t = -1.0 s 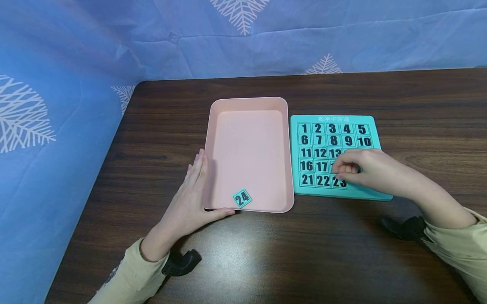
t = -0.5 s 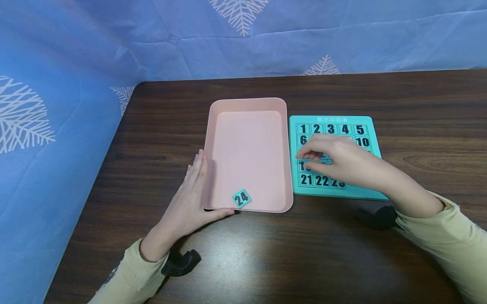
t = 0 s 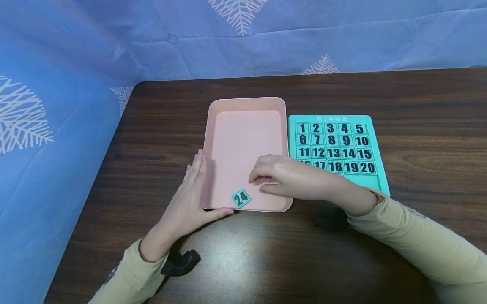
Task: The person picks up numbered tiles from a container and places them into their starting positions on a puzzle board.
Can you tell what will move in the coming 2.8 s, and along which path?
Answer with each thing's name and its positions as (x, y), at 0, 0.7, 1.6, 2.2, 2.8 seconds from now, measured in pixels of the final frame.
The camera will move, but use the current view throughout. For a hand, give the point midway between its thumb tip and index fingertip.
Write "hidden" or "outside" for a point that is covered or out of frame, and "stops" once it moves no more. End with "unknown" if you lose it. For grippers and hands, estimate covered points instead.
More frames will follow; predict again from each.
turquoise number 24 tile: (241, 198) (242, 199) (292, 170) (350, 174) (355, 182)
right hand: (261, 187) (247, 202) (300, 173) (358, 177) (363, 185)

